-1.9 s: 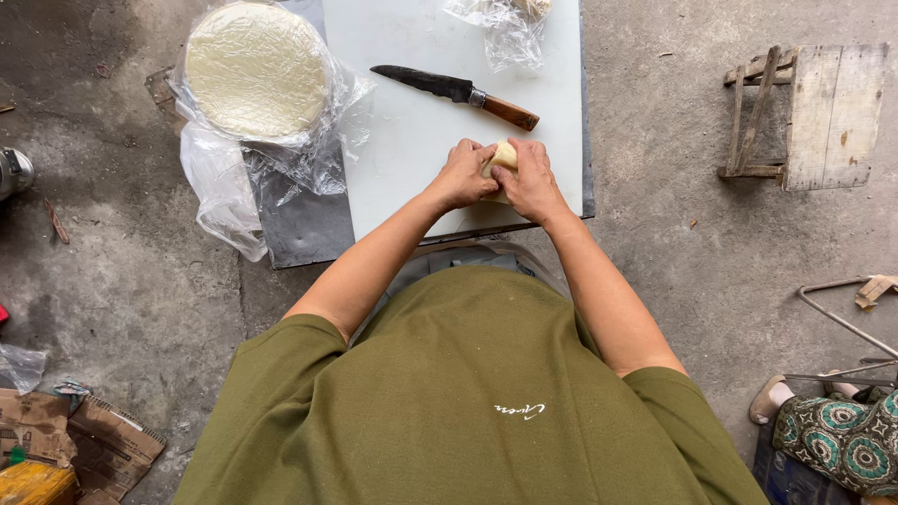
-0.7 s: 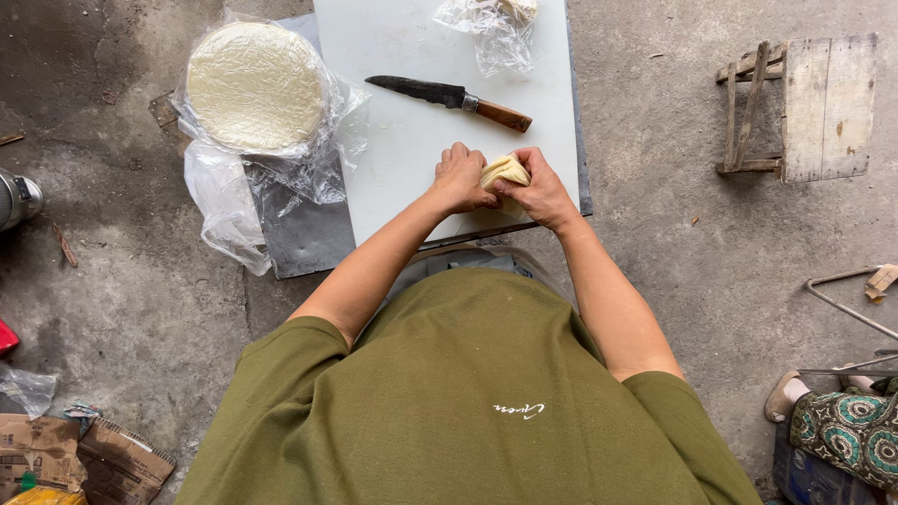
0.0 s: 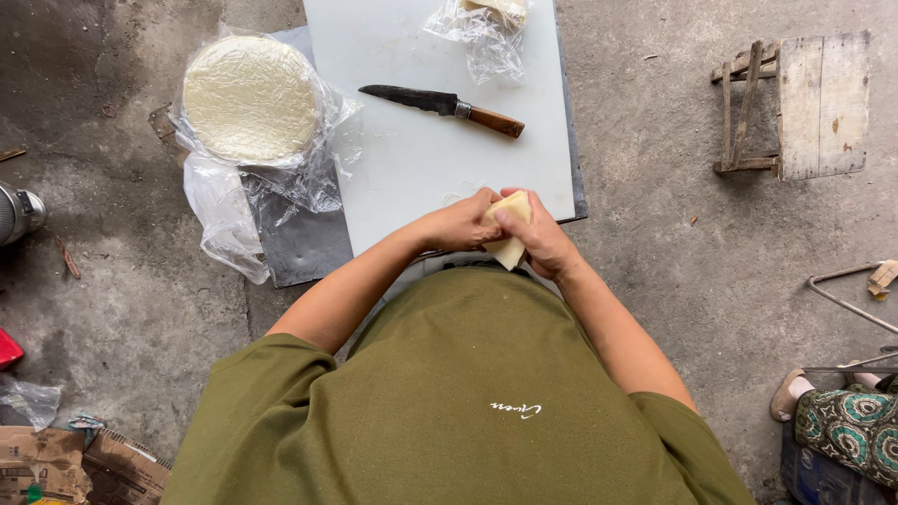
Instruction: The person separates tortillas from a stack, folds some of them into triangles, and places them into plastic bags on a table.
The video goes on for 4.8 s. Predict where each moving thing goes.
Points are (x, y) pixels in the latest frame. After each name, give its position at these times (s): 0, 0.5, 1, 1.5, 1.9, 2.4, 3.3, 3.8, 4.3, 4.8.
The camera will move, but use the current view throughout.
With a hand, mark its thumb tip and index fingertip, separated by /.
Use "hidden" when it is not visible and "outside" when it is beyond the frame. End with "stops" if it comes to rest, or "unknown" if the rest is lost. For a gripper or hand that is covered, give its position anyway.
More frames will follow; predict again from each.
folded tortilla wedge: (508, 224) (552, 196) (666, 149) (672, 151) (646, 149) (639, 159) (506, 208) (501, 188) (525, 108) (494, 96)
clear plastic bag of tortilla wedges: (484, 28) (484, 28) (484, 28) (477, 32) (465, 39) (468, 50) (468, 61) (508, 57) (529, 67) (535, 87)
left hand: (510, 227)/(500, 209) (542, 192)/(541, 158) (545, 117)/(500, 106) (458, 69)/(457, 80) (487, 88)/(471, 82) (438, 113)/(433, 103) (444, 135)/(444, 118) (510, 133)/(482, 98) (544, 141)/(561, 97) (561, 158)/(568, 115)
right hand: (500, 214)/(503, 193) (554, 200)/(580, 153) (646, 154)/(635, 138) (656, 155)/(633, 148) (635, 149)/(609, 144) (630, 160)/(608, 150) (505, 204)/(487, 198) (504, 174)/(483, 161) (537, 116)/(517, 100) (505, 81)/(499, 68)

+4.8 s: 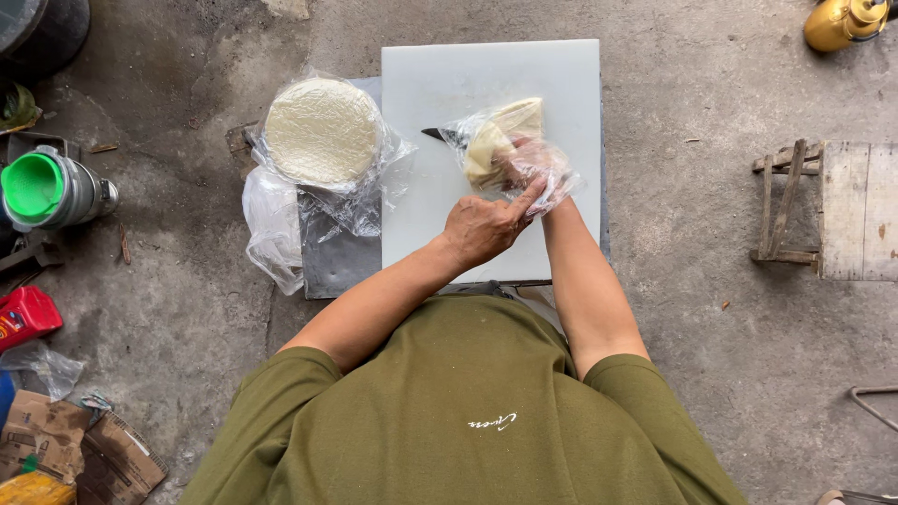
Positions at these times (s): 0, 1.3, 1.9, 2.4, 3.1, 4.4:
folded tortilla wedge: (487, 154) (505, 122) (511, 104) (501, 109) stops
clear plastic bag of tortilla wedges: (514, 147) (518, 127) (524, 125) (520, 119) (521, 122) (488, 142)
left hand: (533, 214)/(542, 176) (516, 193)/(529, 156) (506, 205)/(526, 176) (505, 199)/(523, 174) (533, 215)/(537, 169) (416, 192)/(411, 174)
right hand: (501, 145)/(499, 134) (488, 156)/(482, 114) (501, 142)/(498, 106) (502, 140)/(511, 114) (515, 161)/(521, 128) (538, 235)/(545, 227)

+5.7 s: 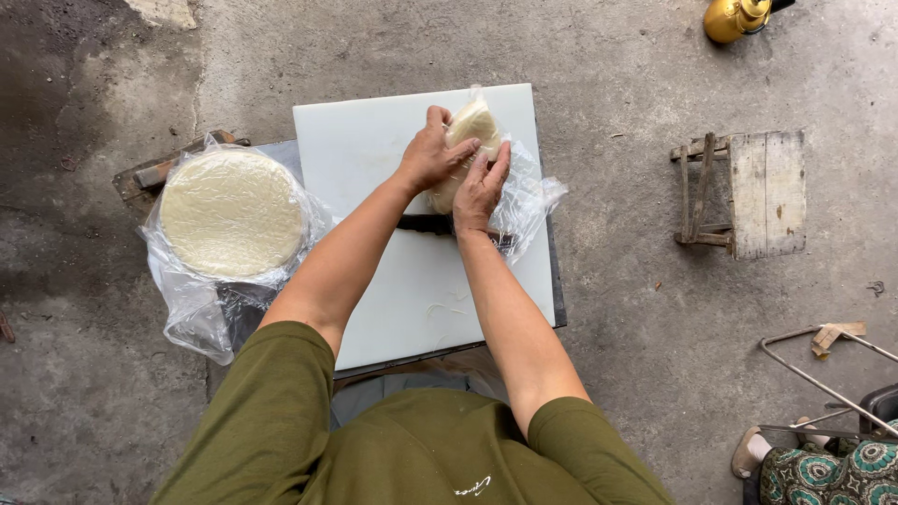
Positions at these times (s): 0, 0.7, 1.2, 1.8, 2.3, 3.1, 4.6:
folded tortilla wedge: (449, 185) (488, 156) (470, 183) stops
clear plastic bag of tortilla wedges: (484, 161) (467, 129) (458, 159) stops
thin stack of round tortillas: hidden hidden hidden hidden hidden (349, 335) (380, 330)
clear plastic tortilla wrapper bag: hidden hidden hidden hidden (370, 248) (371, 321) (391, 333)
left hand: (478, 144)/(448, 122) (475, 113)/(447, 105) (347, 240)/(309, 216) (304, 284)/(277, 268) (336, 288)/(302, 261) (407, 316)/(395, 294) (442, 342)/(442, 337)
right hand: (484, 154)/(507, 142) (504, 196)/(455, 191) (410, 281)/(415, 268) (310, 218)/(327, 217) (388, 238)/(395, 242) (427, 274)/(430, 271) (450, 338)/(461, 330)

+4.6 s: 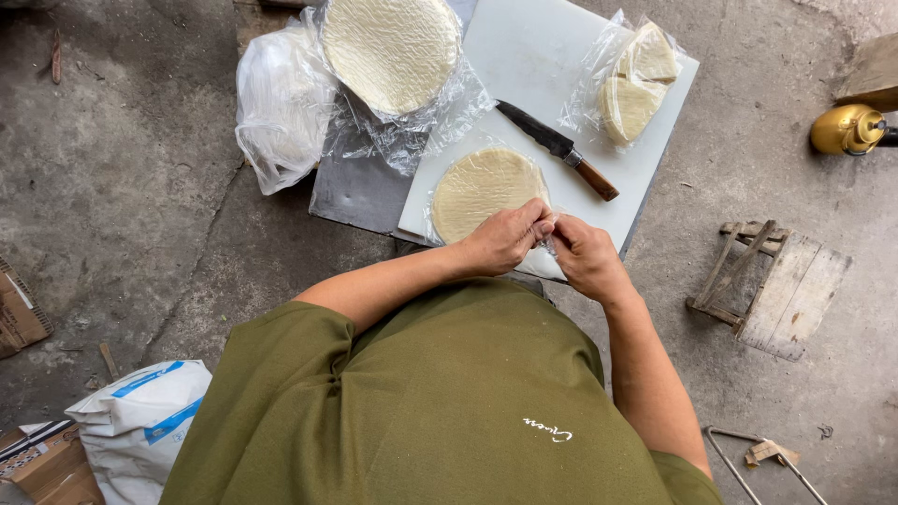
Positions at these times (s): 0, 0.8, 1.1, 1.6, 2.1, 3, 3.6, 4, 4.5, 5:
thin stack of round tortillas: (485, 198) (569, 216) (558, 233) (563, 187) (582, 153) (549, 198) (558, 221) (577, 253) (570, 249) (582, 227)
clear plastic tortilla wrapper bag: (494, 205) (576, 235) (567, 245) (581, 213) (596, 179) (570, 204) (623, 245) (644, 279) (591, 254) (409, 186)
left hand: (550, 226)/(546, 226) (574, 224)/(567, 201) (583, 170)/(568, 152) (607, 275)/(593, 205) (593, 202)/(595, 199) (662, 250)/(666, 238) (583, 145)/(588, 156) (554, 174)/(562, 192) (501, 138)/(515, 157) (319, 93)/(316, 109)
right hand: (542, 236)/(551, 237) (587, 177)/(563, 153) (619, 198)/(581, 174) (617, 208)/(621, 180) (585, 192)/(622, 164) (520, 215)/(563, 162) (526, 243)/(589, 185) (571, 247)/(653, 223) (608, 265)/(622, 255) (632, 220)/(637, 211)

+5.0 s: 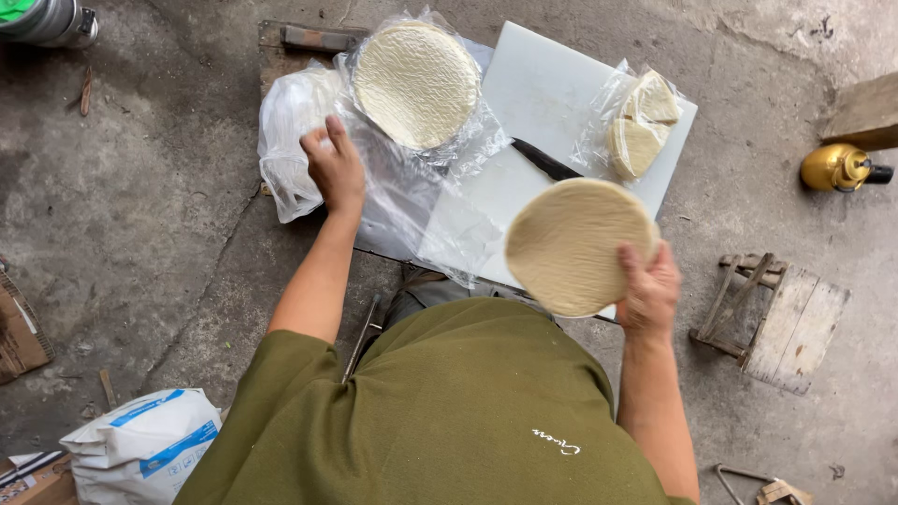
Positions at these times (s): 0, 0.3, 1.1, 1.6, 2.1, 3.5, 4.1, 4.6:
thin stack of round tortillas: (579, 247) (523, 236) (523, 236) (523, 236) (523, 236) (544, 227) (610, 268) (628, 257)
clear plastic tortilla wrapper bag: (414, 210) (450, 283) (364, 230) (388, 157) hidden hidden hidden hidden
large stack of plastic-wrapped tortillas: (415, 84) (415, 84) (425, 74) (434, 120) (430, 109) (427, 134) stops
left hand: (334, 122)/(329, 138) (421, 318)/(427, 293) (333, 235)/(344, 225) (380, 122)/(412, 103) (367, 96)/(412, 83) (501, 250)/(507, 187) (578, 273)/(595, 231) (591, 262)/(615, 196)
right hand: (627, 241)/(631, 233) (522, 183)/(536, 149) (435, 120)/(437, 102) (442, 162)/(436, 141) (442, 150)/(438, 131) (553, 239)/(569, 234) (619, 261)/(621, 232) (616, 273)/(653, 239)

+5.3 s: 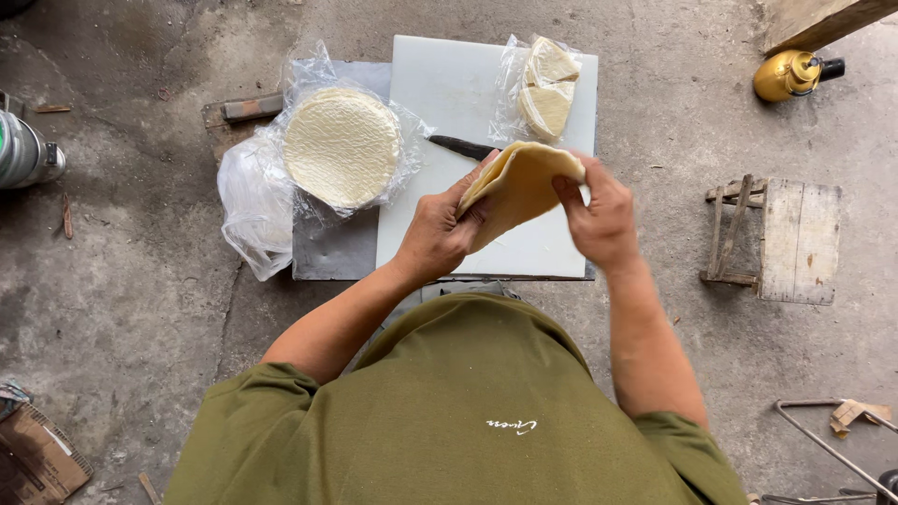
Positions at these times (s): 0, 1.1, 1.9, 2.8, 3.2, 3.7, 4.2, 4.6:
thin stack of round tortillas: (516, 192) (441, 208) (431, 217) (433, 214) (433, 205) (457, 217) (474, 196) (495, 220)
left hand: (489, 204)/(493, 155) (427, 203)/(433, 200) (397, 212)/(398, 210) (405, 210)/(406, 202) (400, 215)/(405, 202) (446, 209)/(460, 186) (470, 190)/(467, 139) (488, 200)/(489, 149)
right hand: (558, 177)/(577, 147) (458, 194)/(467, 194) (592, 201)/(595, 203) (463, 206)/(478, 208) (469, 198)/(468, 181) (489, 207)/(486, 177) (484, 199)/(495, 163) (494, 184)/(515, 146)

